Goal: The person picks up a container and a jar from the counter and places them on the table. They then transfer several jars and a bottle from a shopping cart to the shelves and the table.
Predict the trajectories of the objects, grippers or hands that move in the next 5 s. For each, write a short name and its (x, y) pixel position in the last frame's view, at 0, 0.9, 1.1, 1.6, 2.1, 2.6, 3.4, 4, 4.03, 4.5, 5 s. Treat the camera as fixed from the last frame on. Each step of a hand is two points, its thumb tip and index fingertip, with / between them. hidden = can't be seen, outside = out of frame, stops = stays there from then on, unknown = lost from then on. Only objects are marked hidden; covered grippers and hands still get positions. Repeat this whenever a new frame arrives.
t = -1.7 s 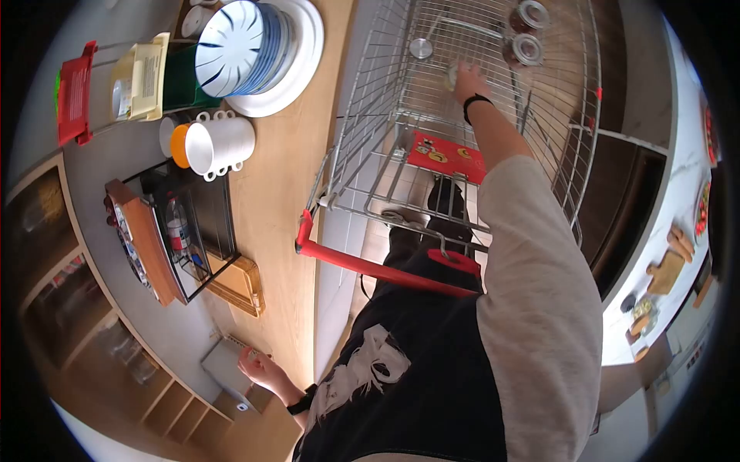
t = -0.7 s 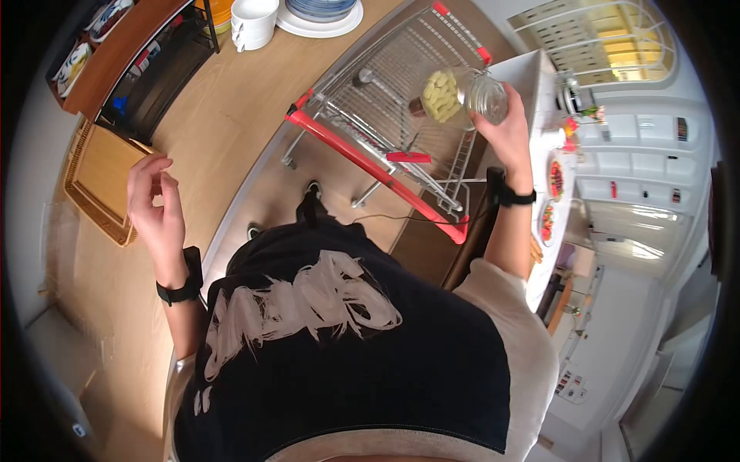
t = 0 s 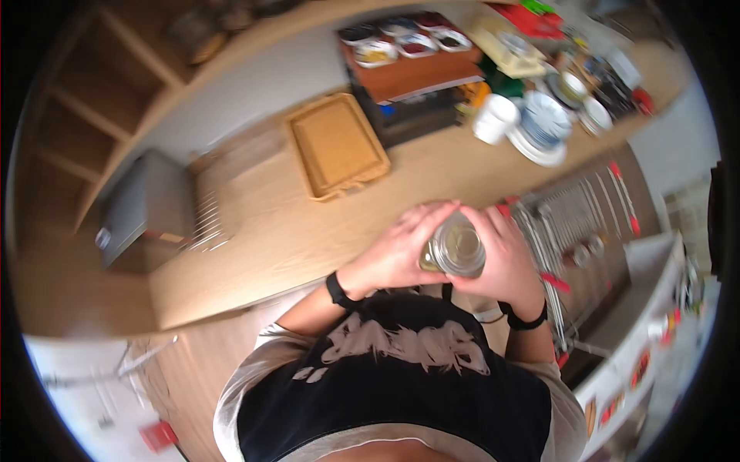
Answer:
glass jar of pale yellow pieces: (451, 246) (202, 191) (120, 142) (145, 82) (150, 77) (158, 69) (149, 79) stops
wire shopping cart with red handle: (572, 248) (572, 248) (572, 248) (572, 248) (572, 248) (572, 248) (572, 235) (562, 256) (562, 257) (556, 260) (518, 272)
left hand: (445, 277)/(455, 202) (212, 220)/(145, 181) (125, 144)/(82, 155) (152, 78)/(110, 90) (143, 85)/(113, 95) (162, 81)/(128, 87) (154, 80)/(131, 84) (288, 181)/(291, 162) (294, 183)/(298, 165) (335, 181)/(343, 178) (376, 229)/(385, 209)
right hand: (458, 271)/(466, 208) (367, 212)/(360, 151) (396, 210)/(399, 171) (420, 231)/(421, 208) (436, 234)/(431, 214) (505, 223)/(507, 206) (554, 273)/(570, 265) (554, 294)/(561, 301) (551, 292)/(554, 299) (531, 294)/(525, 302) (489, 343)/(490, 344)

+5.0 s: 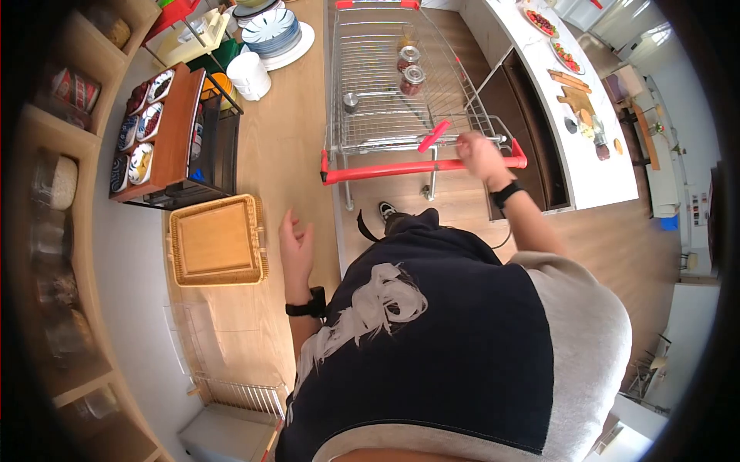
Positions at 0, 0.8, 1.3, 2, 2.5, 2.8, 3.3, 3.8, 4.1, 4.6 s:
glass jar of red dates: (412, 80) (412, 80) (404, 87) (409, 73) (561, 132) (376, 442) outside outside outside outside
wire shopping cart with red handle: (399, 102) (400, 129) (397, 136) (400, 128) (374, 146) stops
left hand: (307, 224)/(290, 209) (337, 246)/(326, 227) (333, 252)/(321, 236) (335, 234)/(324, 220) (375, 178)/(315, 137) (393, 214)/(264, 174) (249, 440)/outside unknown
right hand: (459, 145)/(461, 144) (456, 2)/(458, 1) (409, 111)/(409, 91) (417, 102)/(403, 75) (418, 85)/(374, 29) (370, 190)/(269, 141) (285, 309)/(174, 290) (309, 177)/(283, 159) (311, 161)/(301, 151) (362, 120)/(356, 116)

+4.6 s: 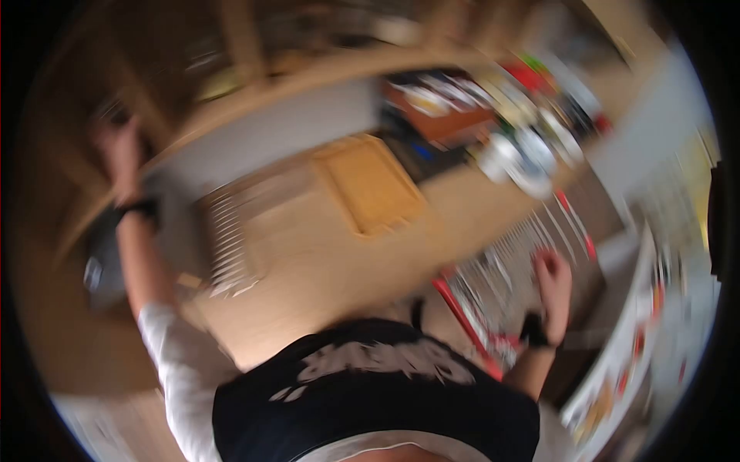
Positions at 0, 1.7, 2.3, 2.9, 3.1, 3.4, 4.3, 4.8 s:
small metal-lidded jar of dark leaves: (501, 257) (501, 257) (495, 256) (542, 250) (562, 250) (503, 270) (106, 156) (120, 146)
left hand: (133, 114)/(109, 106) (184, 206)/(182, 206) (299, 345)/(298, 330) (419, 253)/(430, 237) (469, 230)/(484, 217) (492, 306)/(504, 237) (115, 158)/(83, 163) (125, 143)/(95, 152)
right hand: (538, 260)/(537, 256) (506, 261)/(510, 256) (488, 263)/(496, 257) (542, 256)/(543, 252) (563, 257)/(565, 243) (500, 279)/(517, 246) (457, 251)/(456, 235) (451, 261)/(448, 248)

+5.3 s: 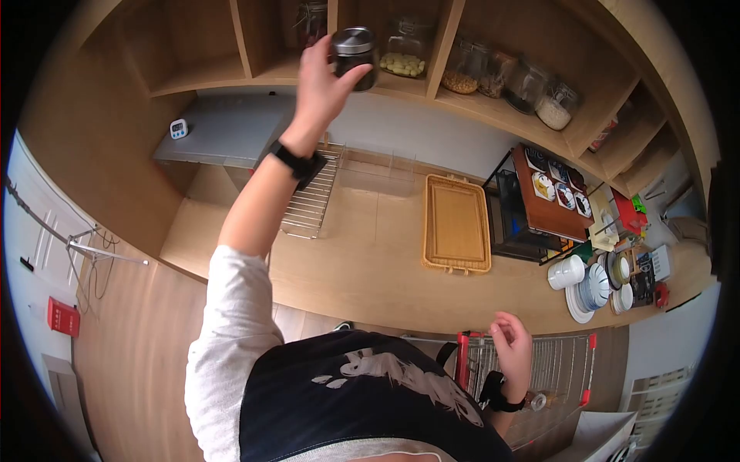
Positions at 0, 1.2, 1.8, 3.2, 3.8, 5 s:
clip-top jar of reddish beans: (535, 401) (535, 401) (535, 401) (537, 396) (512, 393) (495, 323)
wire shopping cart with red handle: (532, 381) (532, 381) (532, 381) (518, 388) (545, 377) (536, 383)
left hand: (367, 68)/(332, 35) (396, 102)/(380, 73) (470, 277)/(481, 269) (463, 365)/(468, 364) (472, 365)/(470, 361) (477, 353)/(500, 284)
right hand: (494, 327)/(498, 315) (492, 342)/(495, 331) (562, 405)/(563, 406) (535, 392)/(543, 401) (513, 396)/(527, 395) (488, 349)/(526, 283)

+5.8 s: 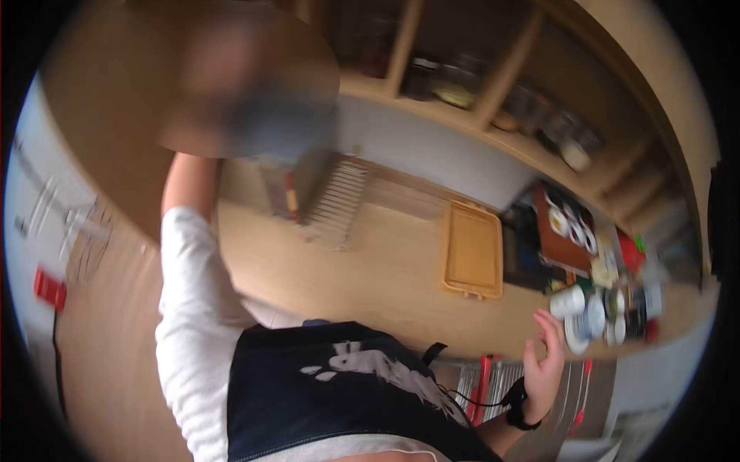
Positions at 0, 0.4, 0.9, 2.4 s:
wire shopping cart with red handle: (526, 398) (526, 398) (534, 413) (527, 430)
left hand: (259, 33)/(234, 28) (277, 31)/(268, 35) (367, 85)/(354, 82) (502, 375)/(511, 373)
right hand: (531, 344)/(537, 318) (538, 380)/(549, 365) (503, 419)/(511, 413) (474, 461)/outside

